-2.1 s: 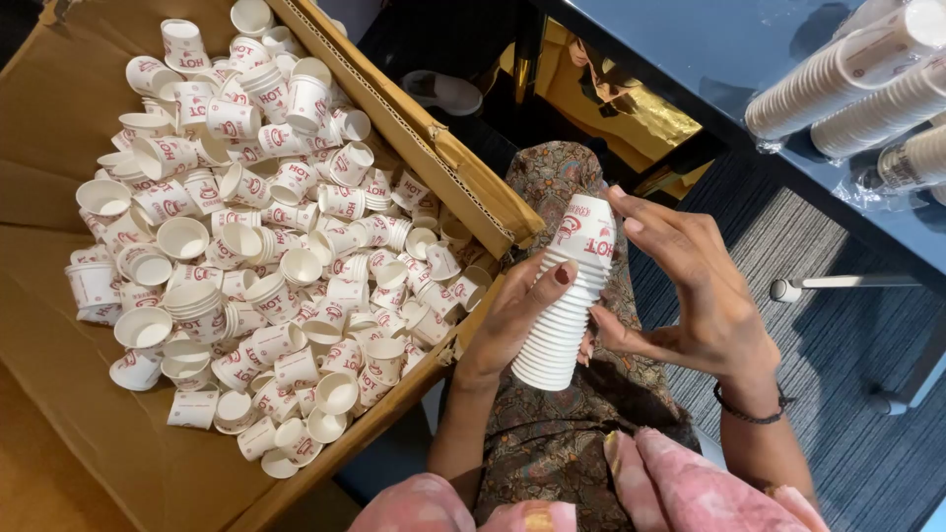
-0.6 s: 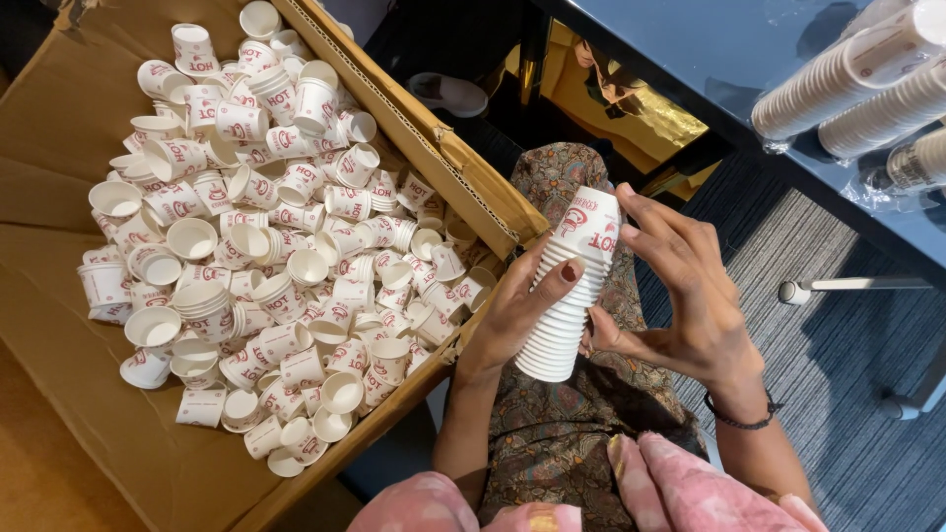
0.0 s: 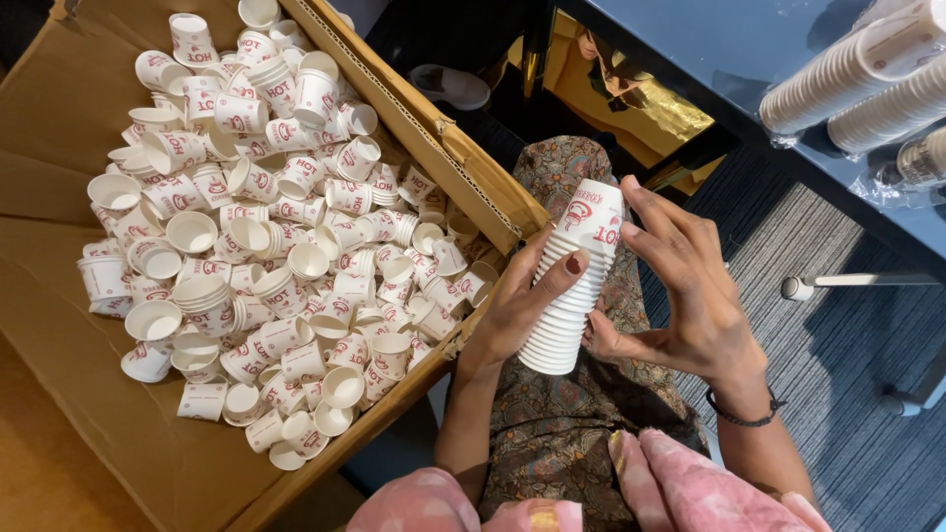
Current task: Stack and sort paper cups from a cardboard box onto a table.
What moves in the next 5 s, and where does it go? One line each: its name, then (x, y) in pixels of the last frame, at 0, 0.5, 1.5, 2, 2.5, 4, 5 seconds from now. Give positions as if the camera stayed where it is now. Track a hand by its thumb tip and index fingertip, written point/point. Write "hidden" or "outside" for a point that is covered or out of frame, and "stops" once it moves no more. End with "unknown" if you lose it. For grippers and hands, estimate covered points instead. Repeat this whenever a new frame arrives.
tall stack of paper cups: (572, 278) (571, 278) (572, 276) (568, 275) (567, 272) (445, 245) (440, 256)
left hand: (573, 264)/(590, 227) (570, 264)/(590, 232) (571, 261)/(579, 212) (569, 253)/(579, 208) (568, 253)/(585, 205) (308, 276)/(330, 260) (356, 280)/(336, 238)
right hand: (579, 312)/(631, 223) (578, 341)/(635, 233) (574, 345)/(626, 234) (572, 357)/(622, 234) (569, 349)/(614, 231) (503, 253)/(413, 203) (455, 242)/(430, 231)

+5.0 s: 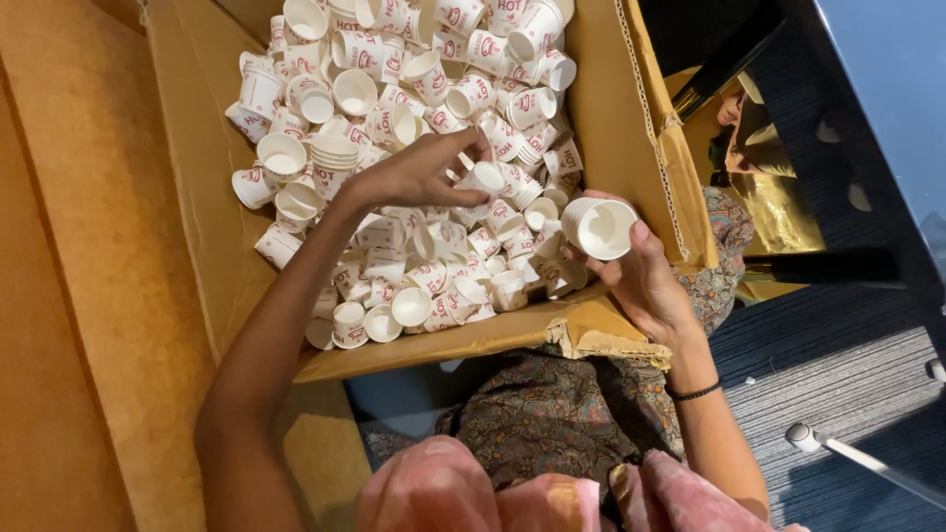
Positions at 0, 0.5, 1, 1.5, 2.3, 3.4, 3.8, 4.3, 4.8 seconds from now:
tall stack of paper cups: (599, 228) (579, 235) (584, 238) (590, 226) (546, 258) (633, 244) (635, 266) (632, 233) (635, 218)
clear plastic sleeve: hidden hidden hidden hidden hidden (903, 36) (742, 76) (695, 79) (762, 77)
white paper cup: (482, 180) (583, 229) (583, 232) (597, 217) hidden hidden hidden hidden hidden
left hand: (485, 207)/(483, 160) (594, 285)/(582, 202) (584, 287)/(588, 156) (452, 210)/(473, 205) (544, 247)/(572, 212) (612, 266)/(655, 213) (584, 305)/(663, 236) (601, 312)/(659, 214) (610, 286)/(661, 201)
right hand: (639, 223)/(589, 201) (620, 226)/(579, 205) (569, 273)/(575, 213) (559, 263)/(567, 220) (549, 280)/(556, 213) (907, 96)/(914, 33) (787, 78)/(811, 82) (734, 137)/(744, 137) (667, 198)/(685, 183)

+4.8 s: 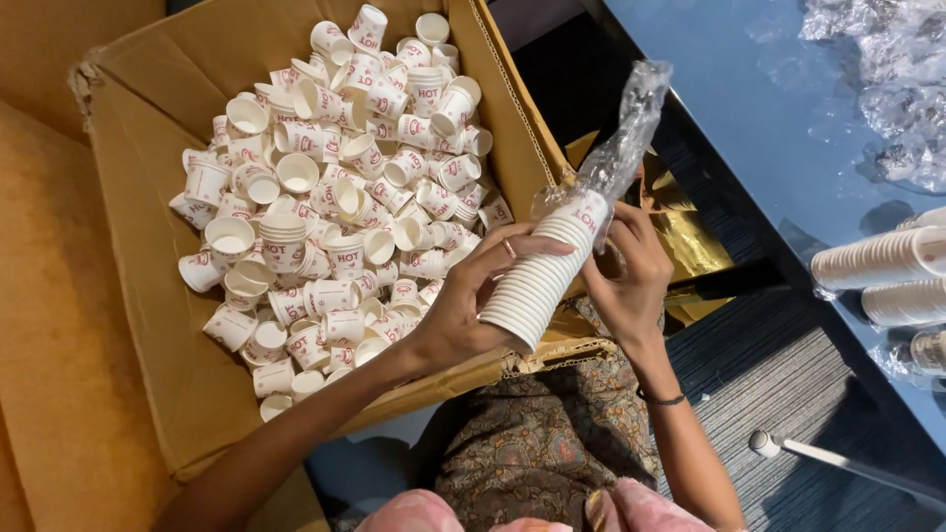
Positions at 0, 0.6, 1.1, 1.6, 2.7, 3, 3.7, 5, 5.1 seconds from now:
tall stack of paper cups: (547, 266) (538, 262) (544, 261) (520, 224) (489, 297) (536, 282) (478, 319) (521, 227) (513, 236)
clear plastic sleeve: (621, 145) (589, 192) (556, 175) (497, 161) (443, 275) (516, 279) (478, 319) (526, 248) (518, 253)
left hand: (540, 326)/(563, 249) (551, 331)/(527, 220) (544, 332)/(529, 224) (540, 308)/(503, 255) (562, 365)/(568, 353) (528, 333)/(524, 246) (529, 328)/(531, 286) (539, 322)/(539, 307) (531, 292)/(530, 245)
right hand: (579, 243)/(590, 229) (577, 290)/(582, 284) (597, 268)/(612, 251) (539, 312)/(572, 266) (550, 332)/(537, 289) (573, 295)/(567, 256) (513, 302)/(498, 244) (536, 260)/(547, 238) (540, 263)/(545, 247)

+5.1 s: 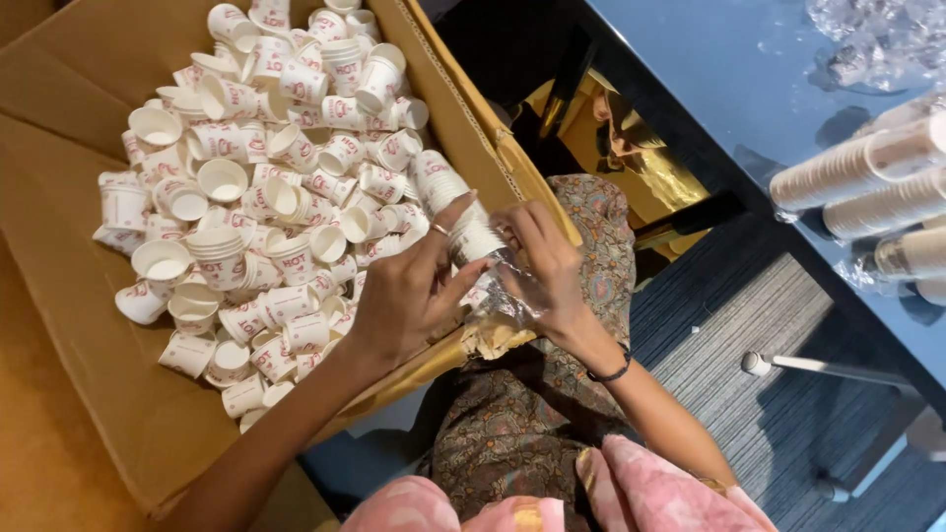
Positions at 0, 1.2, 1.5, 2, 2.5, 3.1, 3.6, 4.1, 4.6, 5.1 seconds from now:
tall stack of paper cups: (455, 211) (459, 227) (527, 282) (755, 215) (819, 180) (852, 178) stops
clear plastic sleeve: (464, 229) (459, 227) (527, 282) (755, 215) (819, 180) (852, 178) stops
left hand: (485, 267)/(478, 217) (450, 303)/(463, 277) (482, 361)/(491, 325) (506, 375)/(505, 299) (499, 367)/(492, 295) (486, 336)/(497, 296) (493, 319)/(507, 303) (494, 282)/(496, 272) (352, 219)/(359, 209) (361, 236)/(358, 229)
right hand: (495, 234)/(497, 217) (492, 318)/(505, 283) (541, 326)/(570, 229) (743, 202)/(818, 210) (783, 183)/(852, 195) (810, 221)/(879, 230) outside outside (469, 359)/(471, 369) (401, 231)/(379, 196)

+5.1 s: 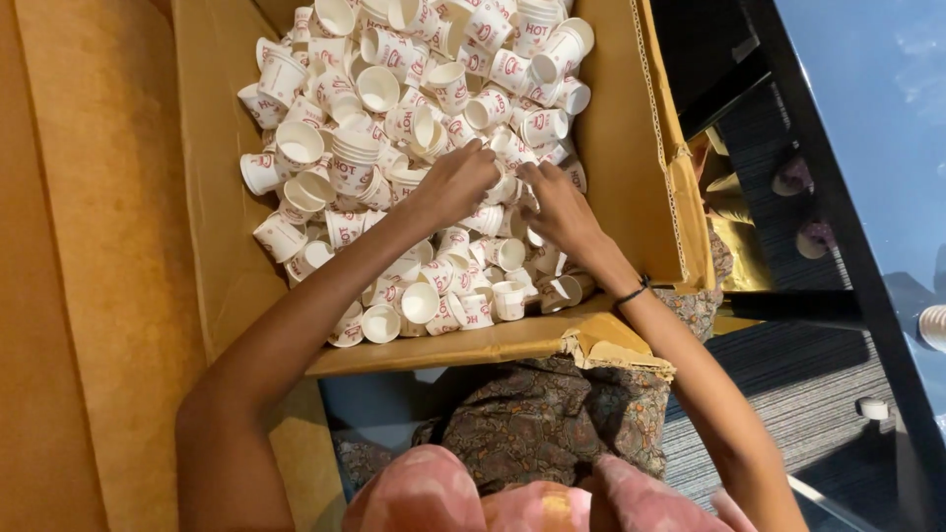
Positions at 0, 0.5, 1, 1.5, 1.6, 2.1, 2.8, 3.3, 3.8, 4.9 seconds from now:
short stack of paper cups: hidden (539, 148) (522, 131) (542, 142) (534, 143) (531, 147) (527, 182) (568, 149) (591, 149) (533, 119)
white paper cup: hidden hidden hidden (572, 158) (558, 167) (550, 167) hidden hidden hidden hidden
left hand: (481, 194)/(482, 186) (535, 144)/(526, 148) (524, 137)/(511, 117) (541, 150)/(531, 107) (537, 157)/(527, 112) (547, 166)/(542, 108) (480, 129)/(452, 117) (340, 84)/(316, 69) (482, 144)/(478, 122) (537, 138)/(524, 86)
right hand: (525, 205)/(522, 163) (544, 219)/(505, 185) (545, 184)/(559, 158) (596, 153)/(587, 135) (576, 162)/(568, 146) (575, 161)/(557, 157) (519, 219)/(531, 159) (557, 169)/(577, 129) (574, 170)/(591, 131) (562, 204)/(583, 189)

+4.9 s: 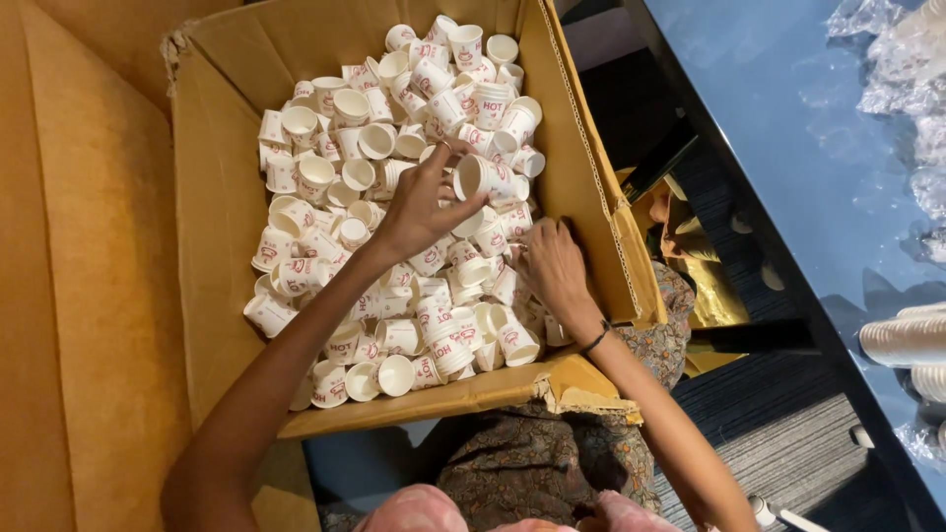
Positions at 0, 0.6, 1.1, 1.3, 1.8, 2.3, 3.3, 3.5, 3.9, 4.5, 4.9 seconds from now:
short stack of paper cups: (482, 179) (477, 183) (472, 201) (473, 197) (514, 220) (514, 218) (495, 220) (514, 227) (456, 146) (477, 220) (512, 258)
white paper cup: hidden hidden hidden (532, 239) (546, 239) (541, 217) (536, 225) hidden hidden hidden hidden
white paper cup: hidden hidden hidden hidden hidden hidden hidden hidden (521, 229) (513, 265) (520, 273)
left hand: (487, 195)/(472, 151) (482, 208)/(470, 151) (482, 222)/(465, 167) (485, 218)/(467, 165) (505, 245)/(503, 190) (511, 244)/(506, 195) (493, 243)/(493, 204) (518, 253)/(520, 207) (473, 180)/(461, 124) (491, 223)/(474, 194) (530, 272)/(503, 212)
right hand: (520, 251)/(538, 237) (514, 304)/(506, 253) (519, 301)/(507, 257) (511, 247)/(527, 212) (567, 211)/(543, 222) (545, 224)/(544, 211) (550, 224)/(533, 209) (547, 226)/(523, 207) (515, 247)/(518, 209) (501, 275)/(510, 206) (503, 292)/(533, 197)

